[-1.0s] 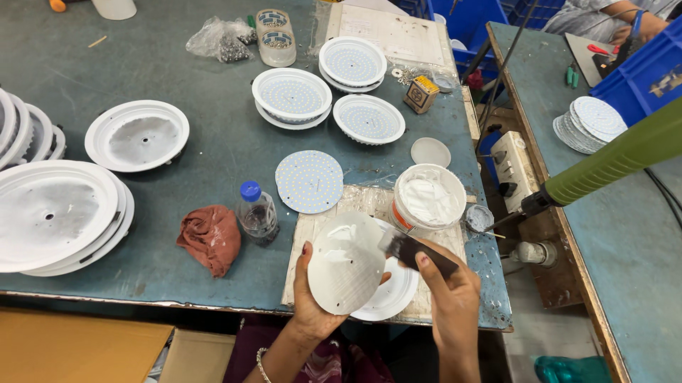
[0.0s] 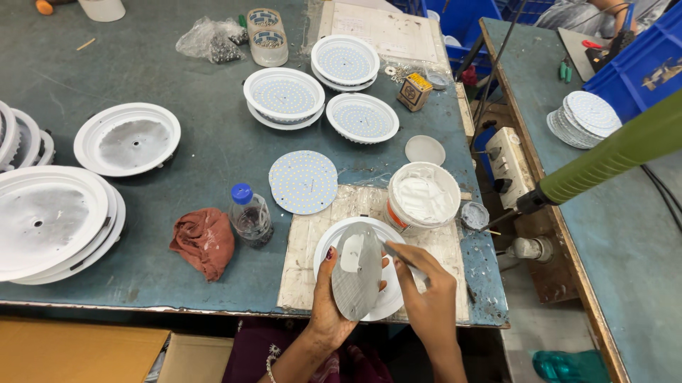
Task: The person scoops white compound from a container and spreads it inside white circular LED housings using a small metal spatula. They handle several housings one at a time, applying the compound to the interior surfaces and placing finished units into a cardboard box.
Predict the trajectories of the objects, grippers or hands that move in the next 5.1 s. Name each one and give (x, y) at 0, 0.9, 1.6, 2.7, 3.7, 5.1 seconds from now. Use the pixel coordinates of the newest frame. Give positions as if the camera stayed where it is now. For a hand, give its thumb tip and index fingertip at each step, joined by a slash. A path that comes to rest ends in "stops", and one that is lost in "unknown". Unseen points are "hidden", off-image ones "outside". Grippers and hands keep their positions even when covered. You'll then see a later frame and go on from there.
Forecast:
round LED circuit board: (356, 270) (359, 273) (353, 283) (371, 270) (366, 268) (339, 260)
small flat metal spatula: (403, 259) (383, 257) (386, 301) (398, 293) (366, 302) (372, 305)
left hand: (327, 250)/(369, 244) (320, 241)/(368, 241) (321, 241)/(371, 248) (344, 250)/(381, 249) (333, 242)/(387, 251) (307, 266)/(336, 228)
right hand: (398, 263)/(391, 242) (388, 264)/(373, 239) (400, 310)/(379, 288) (395, 295)/(382, 272) (376, 305)/(361, 282) (378, 314)/(368, 288)

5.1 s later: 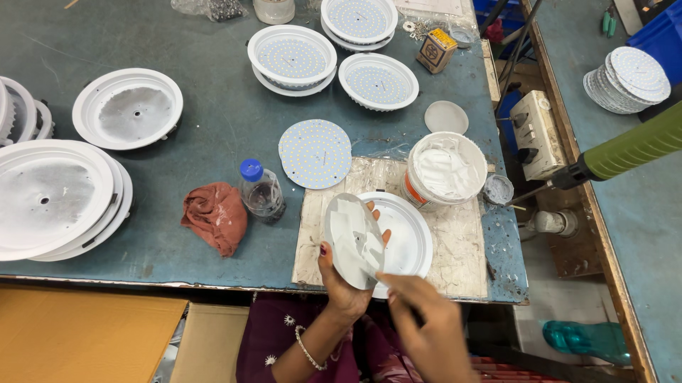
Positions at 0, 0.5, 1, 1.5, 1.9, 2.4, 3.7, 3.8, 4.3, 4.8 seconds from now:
round LED circuit board: (355, 240) (356, 244) (364, 244) (361, 242) (360, 242) (362, 242) (340, 224) (346, 226) (390, 247) (398, 250)
small flat metal spatula: (390, 288) (386, 270) (400, 230) (387, 285) (372, 292) (393, 276) (464, 257) (465, 259) (485, 248) (483, 248)
left hand: (322, 248)/(351, 207) (322, 250)/(364, 214) (325, 238)/(370, 218) (317, 235)/(369, 210) (317, 233)/(372, 212) (343, 254)/(351, 203) (296, 210)/(355, 188) (303, 203)/(363, 190) (407, 287)/(407, 223) (409, 264)/(426, 233)
right hand: (396, 298)/(386, 271) (387, 278)/(379, 256) (401, 240)/(393, 217) (396, 293)/(381, 268) (381, 301)/(366, 272) (386, 279)/(386, 255) (472, 267)/(469, 253) (474, 270)/(469, 256) (489, 250)/(492, 238) (488, 252)/(488, 240)

